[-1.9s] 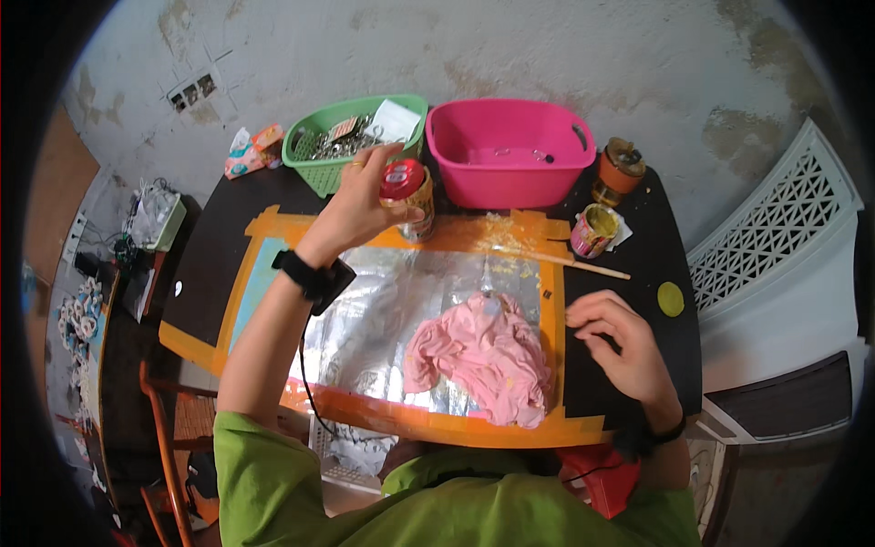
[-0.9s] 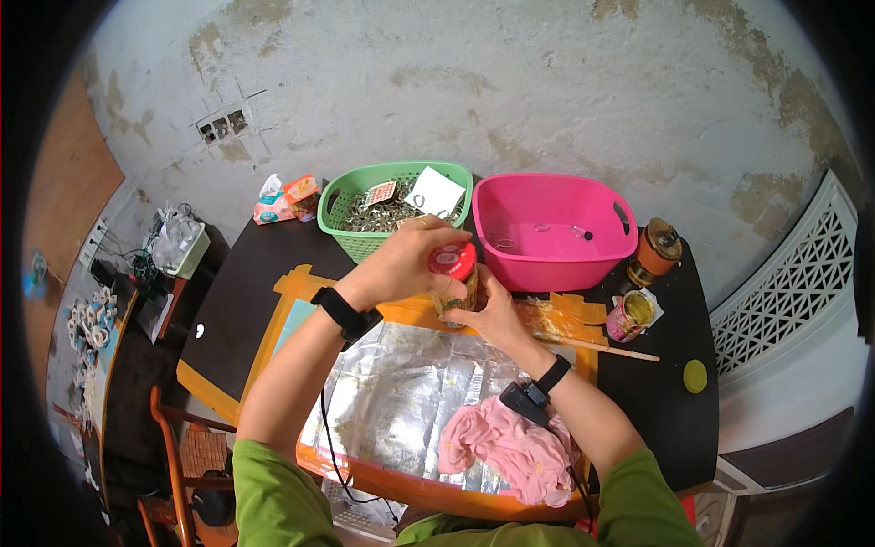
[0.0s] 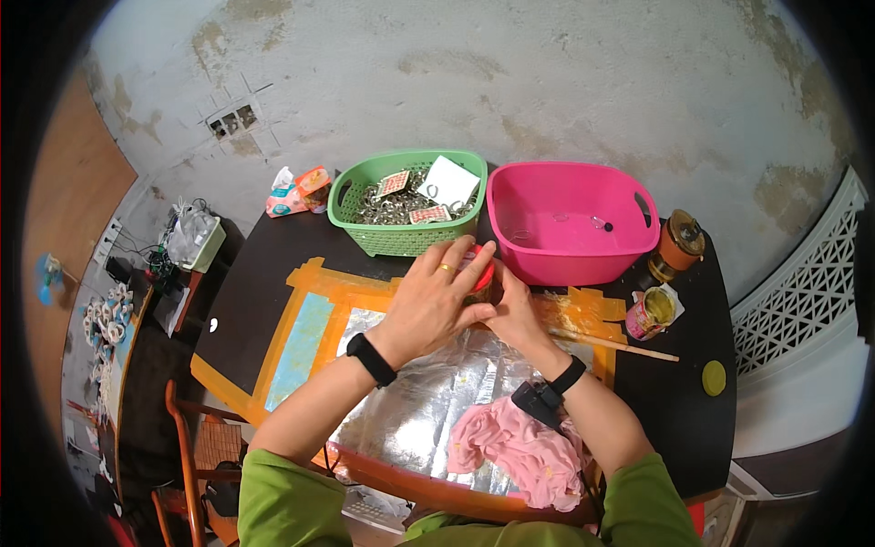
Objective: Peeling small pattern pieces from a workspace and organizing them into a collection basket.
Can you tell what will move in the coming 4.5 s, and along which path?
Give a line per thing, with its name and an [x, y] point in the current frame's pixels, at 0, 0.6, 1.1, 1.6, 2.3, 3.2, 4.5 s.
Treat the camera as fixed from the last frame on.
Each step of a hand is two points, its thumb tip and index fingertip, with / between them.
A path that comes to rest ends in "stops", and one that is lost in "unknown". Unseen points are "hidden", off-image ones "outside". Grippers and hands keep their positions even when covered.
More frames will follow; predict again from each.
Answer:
glass tumbler with brown sleeve: [677, 246] [677, 246] [677, 246] [713, 275] outside outside [646, 538]
left hand: [494, 312]/[489, 244] [445, 237]/[419, 183] [461, 434]/[476, 371] [417, 480]/[416, 429] [480, 502]/[474, 446] [501, 519]/[509, 467] [513, 517]/[523, 467]
right hand: [456, 307]/[476, 253] [514, 374]/[508, 334] [665, 266]/[711, 225] [703, 280]/[729, 239] outside outside outside

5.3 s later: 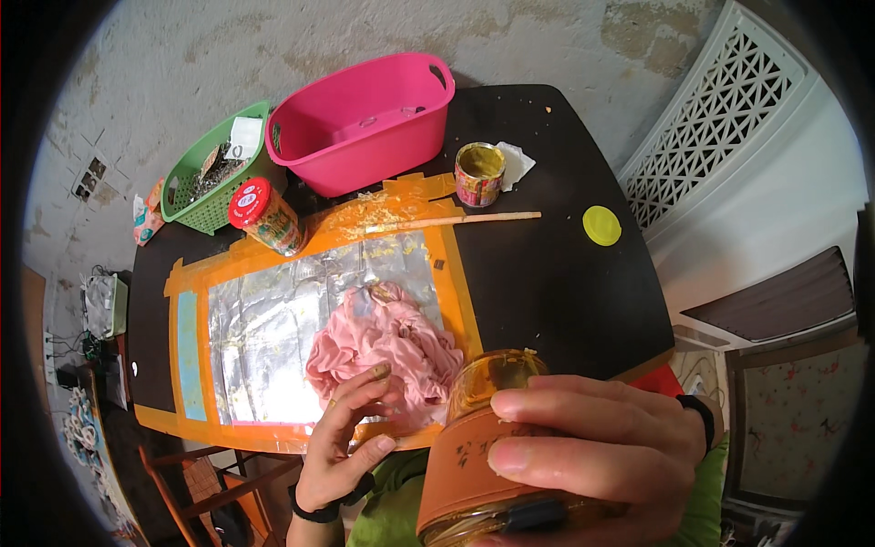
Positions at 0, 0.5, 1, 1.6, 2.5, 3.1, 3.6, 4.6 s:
glass tumbler with brown sleeve: [492, 458] [482, 458] [486, 463] [503, 456] [513, 227] [510, 215] stops
white paper sheet: [245, 138] [245, 138] [245, 138] [245, 138] [245, 138] [245, 138] [250, 139] [388, 352]
left hand: [394, 444]/[382, 384] [394, 444]/[381, 383] [394, 445]/[382, 385] [394, 446]/[383, 387] [264, 398]/[259, 358] [236, 153]/[234, 137] [242, 140]/[243, 125] [368, 393]/[378, 320]
right hand: [481, 496]/outside [481, 513]/[483, 537] [475, 525]/[500, 480] [519, 512]/[476, 534] [521, 281]/[543, 199] [556, 280]/[598, 174] [606, 245]/[619, 174] [428, 328]/[403, 311]

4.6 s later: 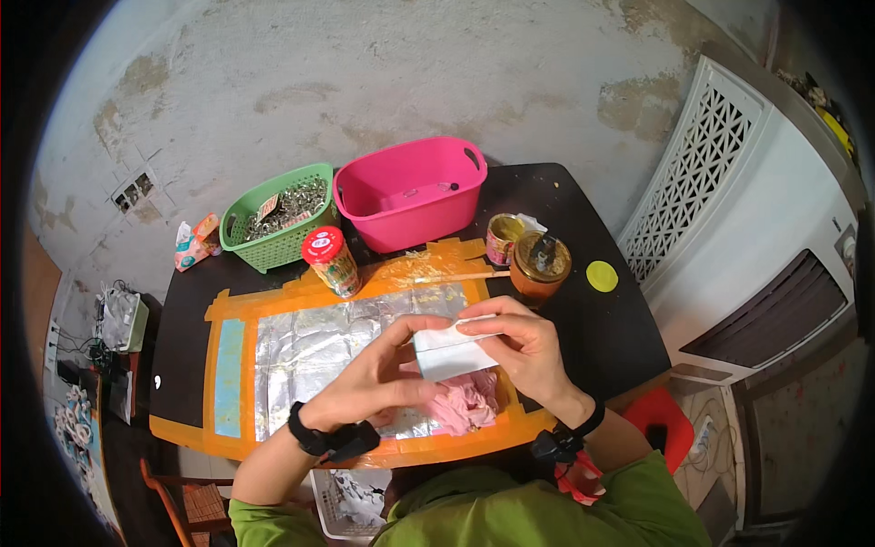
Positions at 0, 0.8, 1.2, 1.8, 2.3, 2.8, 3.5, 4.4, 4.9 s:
white paper sheet: [455, 350] [496, 339] [556, 260] [567, 257] [428, 211] [284, 208] stops
crumpled pink cloth: [459, 399] [459, 399] [459, 399] [459, 399] [459, 399] [459, 399] [459, 399] [425, 372] [422, 374]
left hand: [437, 382]/[444, 331] [494, 350]/[503, 333] [537, 297]/[543, 276] [559, 281]/[546, 254] [403, 229]/[403, 210] [256, 193]/[263, 205] [437, 374]/[447, 360] [451, 395]/[444, 386] [457, 403]/[444, 395]
right hand: [477, 344]/[460, 328] [524, 348]/[513, 337] [568, 253]/[565, 237] [582, 260]/[582, 246] [598, 286]/[596, 273] [633, 339]/[631, 332] [523, 329]/[474, 356] [484, 376]/[494, 367] [468, 397]/[476, 391]

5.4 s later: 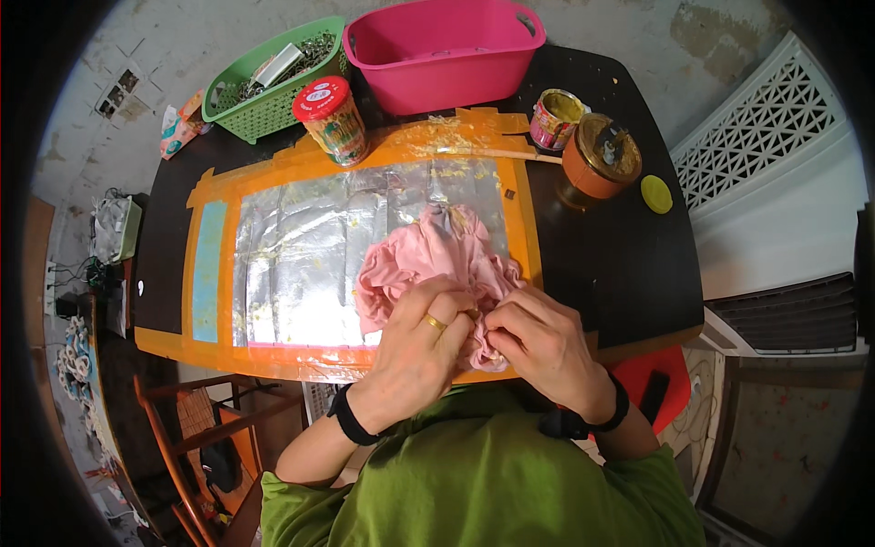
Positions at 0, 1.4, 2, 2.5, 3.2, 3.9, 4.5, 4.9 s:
left hand: [455, 343]/[467, 317] [473, 330]/[469, 309] [438, 290]/[435, 279] [453, 307]/[455, 276] [460, 294]/[455, 273] [452, 293]/[460, 285] [456, 289]/[457, 281] [455, 295]/[457, 292]
right hand: [491, 332]/[497, 326] [518, 339]/[485, 317] [610, 286]/[524, 222] [595, 355]/[507, 233] [496, 384]/[485, 255] [470, 356]/[455, 271] [476, 348]/[464, 268] [475, 352]/[458, 277]

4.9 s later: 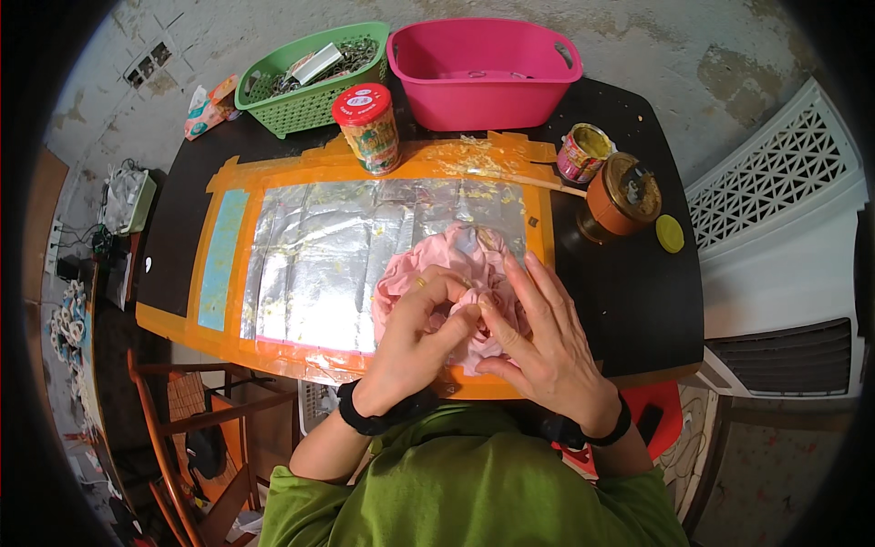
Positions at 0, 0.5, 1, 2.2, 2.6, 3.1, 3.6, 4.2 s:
left hand: [475, 313]/[476, 310] [473, 326]/[474, 321] [432, 306]/[431, 303] [475, 325]/[469, 313] [479, 337]/[484, 322] [477, 348]/[469, 326] [438, 326]/[429, 315] [366, 292]/[436, 276]
right hand: [486, 370]/[481, 296] [490, 371]/[479, 313] [513, 356]/[498, 322] [533, 320]/[520, 302] [522, 324]/[507, 321] [508, 342]/[493, 332] [545, 308]/[532, 293] [515, 296]/[507, 267]

